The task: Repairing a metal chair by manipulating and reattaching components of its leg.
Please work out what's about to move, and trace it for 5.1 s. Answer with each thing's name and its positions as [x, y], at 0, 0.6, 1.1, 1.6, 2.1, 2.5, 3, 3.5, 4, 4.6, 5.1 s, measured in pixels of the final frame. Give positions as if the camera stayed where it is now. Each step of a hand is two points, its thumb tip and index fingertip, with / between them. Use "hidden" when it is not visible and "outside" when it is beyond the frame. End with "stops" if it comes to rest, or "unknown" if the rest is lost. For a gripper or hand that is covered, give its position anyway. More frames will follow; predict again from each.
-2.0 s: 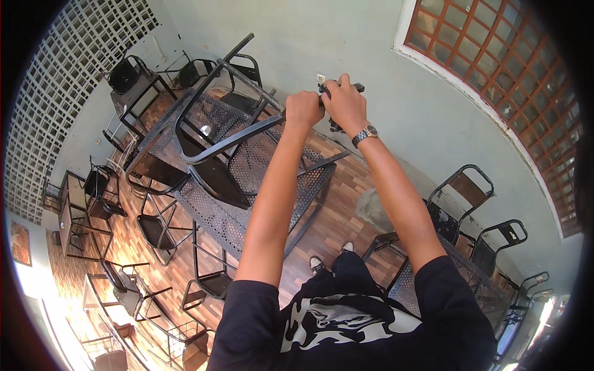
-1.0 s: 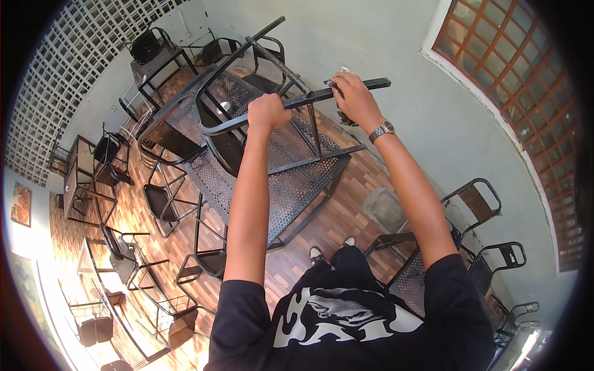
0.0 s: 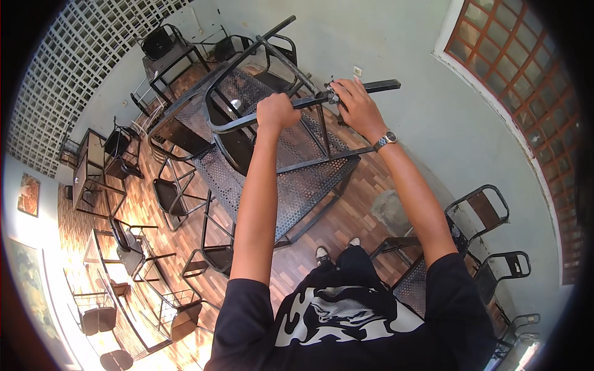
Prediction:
black metal chair: [241, 125] [242, 124] [247, 118] [255, 120] [248, 118] [246, 120] [245, 122] [246, 122] [245, 125] [239, 125] [239, 125]
dark patterned cloth: [336, 100] [337, 90] [340, 87] [329, 110] [321, 112] [322, 103] [317, 111] [315, 106] [319, 103] [310, 107] [318, 103]
left hand: [294, 109]/[283, 109] [298, 107]/[290, 100] [300, 112]/[282, 113] [317, 98]/[294, 107] [322, 87]/[307, 100] [314, 83]/[308, 99] [313, 86]/[300, 98] [305, 85]/[298, 98] [304, 85]/[298, 98] [285, 114]/[278, 110] [284, 113]/[279, 111]
right hand: [340, 104]/[333, 85] [338, 89]/[336, 73] [342, 89]/[344, 73] [345, 96]/[351, 90] [331, 96]/[342, 94] [336, 89]/[343, 93] [329, 94]/[335, 97] [328, 88]/[337, 89] [332, 86]/[340, 87] [327, 88]/[336, 90] [332, 88]/[340, 88]

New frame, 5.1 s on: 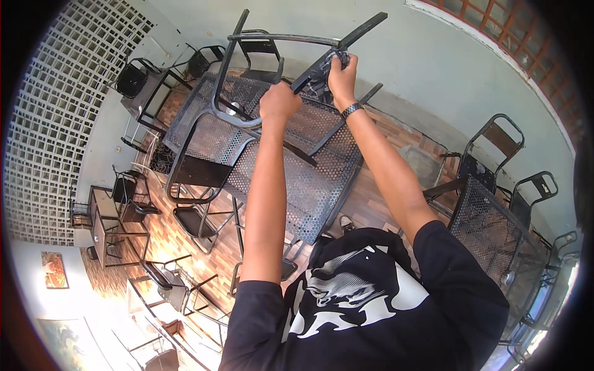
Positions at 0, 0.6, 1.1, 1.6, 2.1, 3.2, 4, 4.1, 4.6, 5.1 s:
dark patterned cloth: [324, 76] [319, 76] [328, 75] [320, 79] [320, 80] [315, 87] [306, 91] [308, 90] [301, 93] [305, 96]
left hand: [293, 95]/[287, 95] [294, 94]/[287, 94] [295, 95]/[287, 95] [294, 94]/[287, 94] [295, 95]/[287, 95] [296, 95]/[288, 94] [295, 95]/[287, 93] [294, 95]/[287, 93] [291, 96]/[283, 93] [285, 109]/[273, 108]
right hand: [334, 57]/[340, 56] [331, 58]/[338, 56] [337, 54]/[342, 51] [333, 58]/[340, 54] [330, 61]/[336, 56] [315, 80]/[321, 67] [309, 92]/[311, 76] [311, 89]/[314, 72] [305, 98]/[304, 81] [307, 94]/[311, 77]

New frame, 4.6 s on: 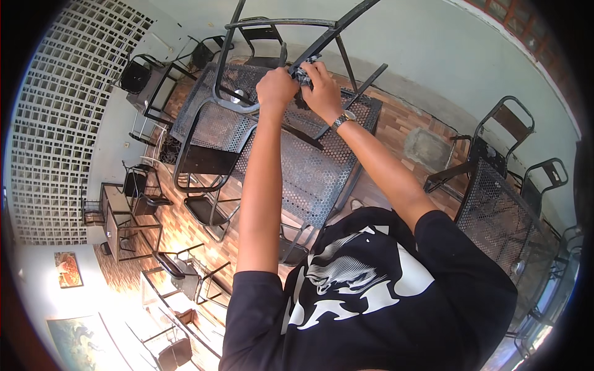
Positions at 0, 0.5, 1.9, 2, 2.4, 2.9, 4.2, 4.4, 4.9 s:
dark patterned cloth: [303, 77] [307, 79] [310, 84] [324, 61] [337, 46] [324, 45] [317, 54] [318, 53] [320, 59]
left hand: [294, 80]/[286, 78] [288, 93]/[276, 93] [292, 90]/[285, 88] [293, 90]/[286, 88] [297, 90]/[287, 88] [293, 86]/[283, 89] [289, 86]/[278, 90] [291, 86]/[279, 90] [295, 86]/[285, 88]
right hand: [307, 82]/[306, 64] [310, 78]/[312, 61] [309, 68]/[317, 56] [321, 49]/[330, 38] [333, 34]/[329, 25] [326, 46]/[322, 33] [314, 51]/[313, 40] stops

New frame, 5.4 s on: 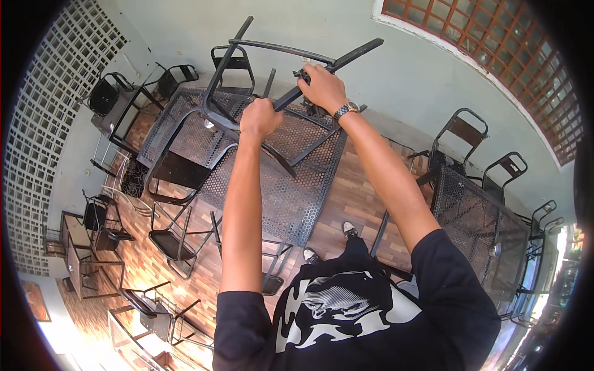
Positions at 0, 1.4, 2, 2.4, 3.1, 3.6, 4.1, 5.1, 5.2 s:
dark patterned cloth: [306, 89] [306, 92] [302, 90] [304, 97] [309, 100] [303, 101] [301, 101] [297, 107] [297, 108]
left hand: [281, 112]/[269, 113] [279, 111]/[266, 111] [272, 112]/[259, 113] [272, 113]/[263, 113] [276, 113]/[266, 108] [266, 116]/[256, 117] [266, 114]/[255, 116] [273, 111]/[264, 113] [274, 111]/[264, 113]
right hand: [301, 81]/[306, 72] [304, 82]/[303, 77] [296, 81]/[298, 76] [295, 83]/[298, 77] [297, 83]/[300, 76] [291, 88]/[293, 81] [287, 91]/[289, 78] [289, 91]/[289, 85] [290, 91]/[289, 85]

